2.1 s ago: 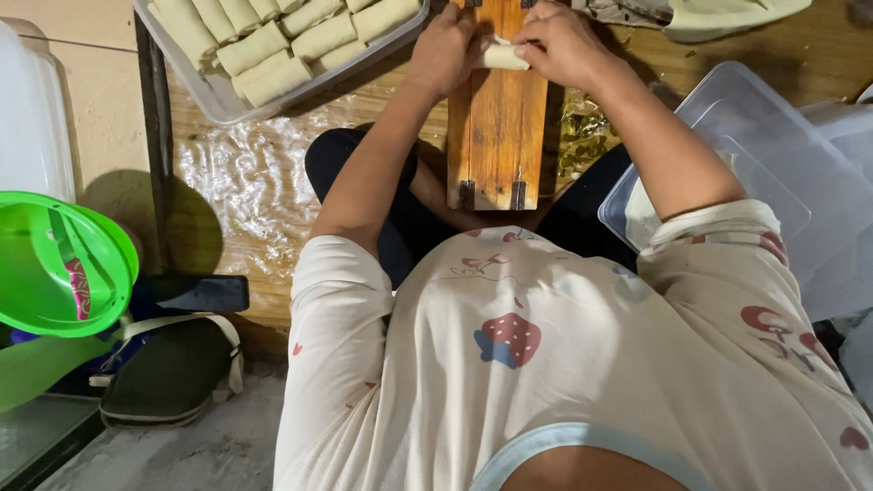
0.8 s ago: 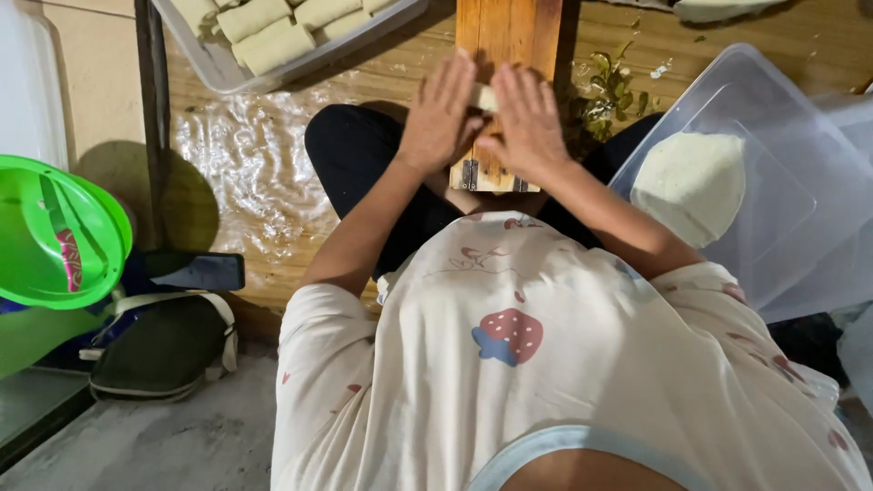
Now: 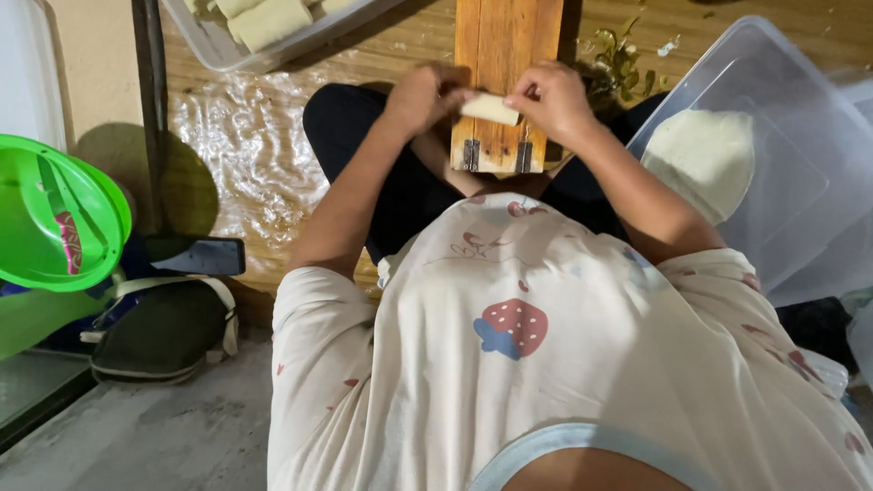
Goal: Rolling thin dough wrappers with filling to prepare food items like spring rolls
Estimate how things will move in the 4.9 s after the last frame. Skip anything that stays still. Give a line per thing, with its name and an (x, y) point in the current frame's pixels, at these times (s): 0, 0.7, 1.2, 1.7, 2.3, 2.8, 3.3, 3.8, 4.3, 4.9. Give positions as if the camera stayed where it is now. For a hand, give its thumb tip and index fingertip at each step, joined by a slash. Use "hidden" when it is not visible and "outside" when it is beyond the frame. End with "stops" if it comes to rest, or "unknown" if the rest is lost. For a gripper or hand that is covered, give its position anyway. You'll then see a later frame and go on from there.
pale spring roll: (490, 108) (513, 106) (521, 122) (502, 121) (480, 124) (425, 115) outside outside hidden hidden
left hand: (473, 98)/(464, 98) (498, 134)/(516, 68) (495, 145)/(509, 93) (485, 142)/(492, 90) (432, 98)/(445, 62) (418, 102)/(409, 95) outside outside outside outside
right hand: (509, 106)/(517, 98) (512, 130)/(518, 84) (534, 149)/(542, 100) (508, 152)/(508, 97) (489, 153)/(489, 104) (426, 144)/(426, 103) (446, 129)/(440, 101) (467, 147)/(459, 119) (476, 145)/(467, 118) (594, 148)/(586, 132)

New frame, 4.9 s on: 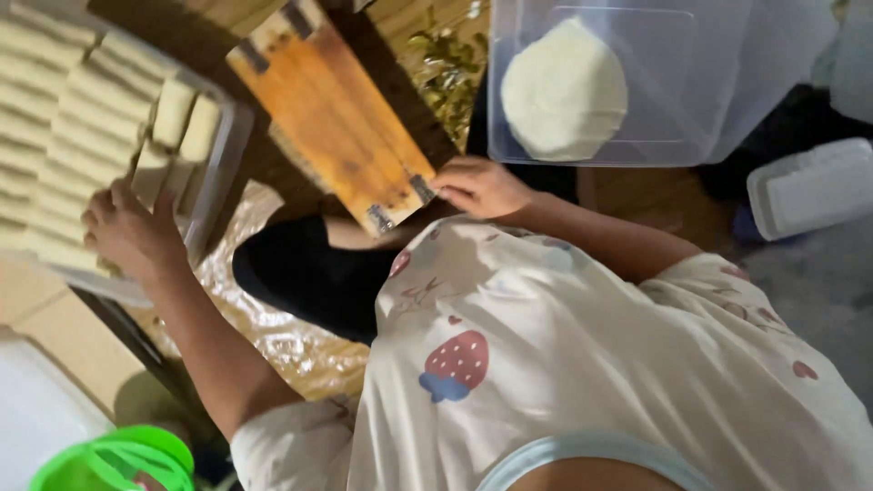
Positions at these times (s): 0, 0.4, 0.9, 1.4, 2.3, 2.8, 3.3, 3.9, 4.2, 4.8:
thin dough wrapper: (563, 91) (563, 91) (565, 110) (567, 112) (547, 102) (373, 170) (367, 247) (359, 193) (356, 177) (324, 117)
left hand: (168, 184)/(133, 175) (489, 112)/(503, 101) (521, 104)/(539, 65) (542, 101)/(558, 68) (479, 134)/(481, 99) (285, 222)/(262, 228) (314, 256)/(327, 260) (284, 249)/(267, 237) (293, 218)/(302, 215) (287, 201)/(311, 145)
right hand: (446, 186)/(432, 178) (632, 59)/(637, 47) (617, 77)/(621, 73) (627, 76)/(620, 82) (599, 125)/(609, 61) (395, 171)/(407, 163) (384, 221)/(383, 222) (370, 193)/(353, 193) (382, 165)/(357, 164) (368, 145)/(346, 140)

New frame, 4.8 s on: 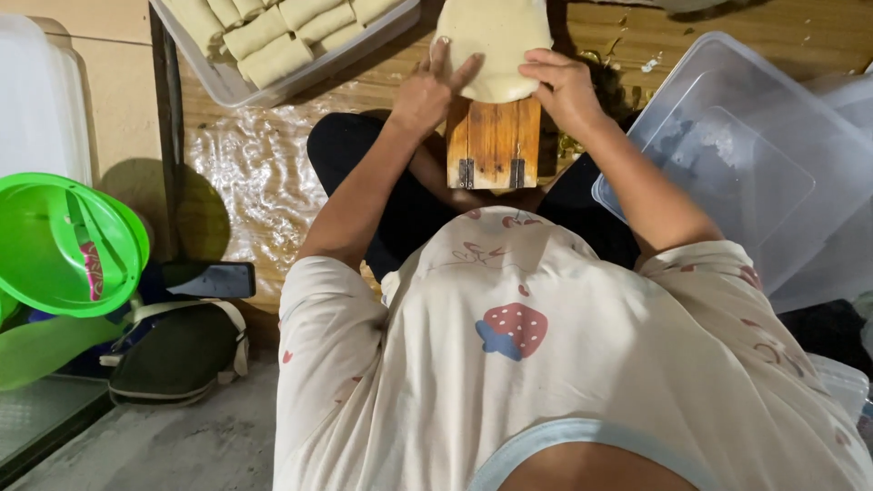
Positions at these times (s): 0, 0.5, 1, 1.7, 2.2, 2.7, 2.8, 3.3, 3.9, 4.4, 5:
thin dough wrapper: (494, 45) (491, 83) (496, 78) stops
pinch of shredded filling: hidden hidden hidden hidden hidden outside outside outside (539, 3) (494, 114) (495, 115)
left hand: (423, 89)/(482, 55) (466, 135)/(483, 99) (487, 148)/(480, 93) (485, 127)/(468, 69) (482, 130)/(467, 72) (481, 130)/(467, 74) (481, 130)/(467, 74) (479, 130)/(465, 76) (477, 143)/(461, 96) (471, 131)/(466, 117) (480, 111)/(478, 104)
right hand: (531, 85)/(519, 68) (529, 132)/(516, 110) (577, 48)/(566, 20) outside outside outside outside outside (541, 9)/outside (511, 123)/(494, 94) (507, 108)/(510, 104)

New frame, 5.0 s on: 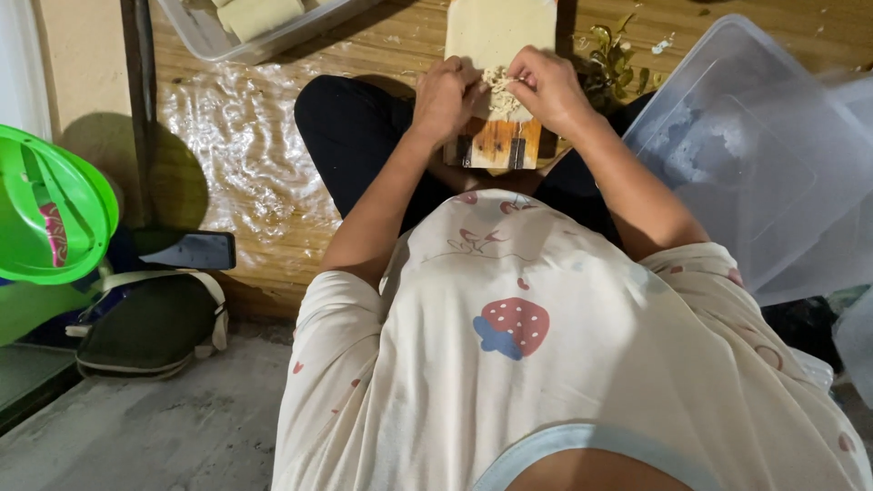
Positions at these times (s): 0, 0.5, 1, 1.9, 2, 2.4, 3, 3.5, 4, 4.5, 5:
pinch of shredded filling: (498, 91) (496, 84) (499, 82) (502, 91) (496, 91) (498, 82) (498, 82) (496, 73) hidden hidden hidden
hinged wooden folding board: (496, 134) (496, 134) (496, 134) (496, 134) (496, 134) (496, 134) (496, 134) (496, 134) (496, 134) (496, 134) (524, 103)
left hand: (482, 86)/(480, 78) (481, 89)/(482, 71) (482, 95)/(483, 68) (481, 84)/(477, 75) (481, 79)/(480, 77) (457, 69)/(462, 63) (490, 110)/(488, 111) (481, 85)/(477, 84) (459, 84)/(481, 59) (515, 126)/(514, 81) (508, 109)/(521, 86)
right hand: (511, 84)/(515, 80) (507, 101)/(508, 93) (515, 85)/(506, 77) (493, 105)/(496, 80) (496, 100)/(498, 83) (543, 62)/(530, 57) (511, 122)/(515, 104) (513, 82)/(511, 81) (511, 76)/(517, 66) (514, 68)/(513, 70) (527, 142)/(532, 120)

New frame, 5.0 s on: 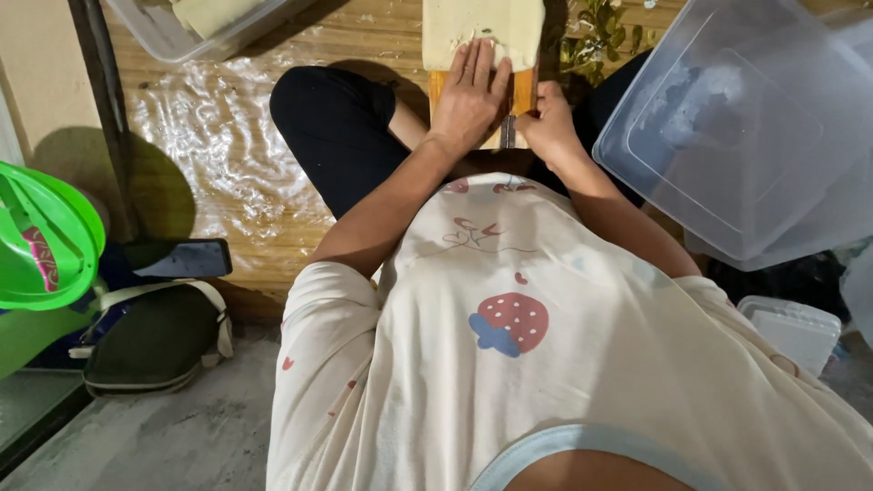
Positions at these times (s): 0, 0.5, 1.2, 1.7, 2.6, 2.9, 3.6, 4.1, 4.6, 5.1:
thin dough wrapper: (482, 26) (461, 23) (468, 34) (453, 39) (477, 31) (473, 29) (478, 12) (482, 27) (484, 17) outside
hinged wooden folding board: (510, 85) (508, 61) (501, 84) (453, 95) (481, 53) stops
left hand: (495, 85)/(507, 59) (482, 81)/(494, 40) (493, 78)/(488, 41) (435, 67)/(435, 60) (460, 55)/(465, 42) (453, 58)/(466, 43) (486, 56)/(469, 28) (471, 57)/(470, 40) (461, 26)/(463, 6) outside
right hand: (518, 119)/(521, 95) (496, 127)/(523, 92) (526, 88)/(535, 70) (454, 58)/(454, 55) outside outside (498, 49)/(501, 39) (500, 60)/(495, 43) (499, 27)/(499, 15) outside

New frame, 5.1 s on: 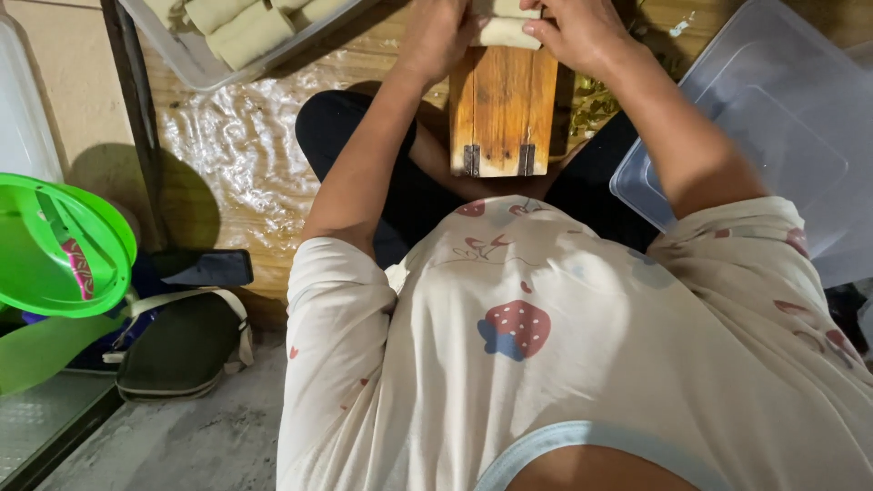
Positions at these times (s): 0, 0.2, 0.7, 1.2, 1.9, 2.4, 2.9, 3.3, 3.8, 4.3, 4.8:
thin dough wrapper: (506, 27) (509, 17) outside outside (491, 41) (482, 28) (480, 112) (412, 97) outside outside outside
left hand: (482, 20)/(475, 18) (494, 34)/(494, 2) outside outside (486, 54)/outside (476, 39)/outside (468, 85)/(469, 72) (424, 88)/(414, 78) outside outside outside
right hand: (527, 28)/(527, 12) (522, 32)/(520, 15) outside (519, 0)/outside (481, 71)/outside (498, 49)/(489, 15) (494, 117)/(481, 112) (428, 127)/(416, 90) (433, 116)/(425, 80) (448, 123)/(443, 95) (429, 123)/(422, 99)

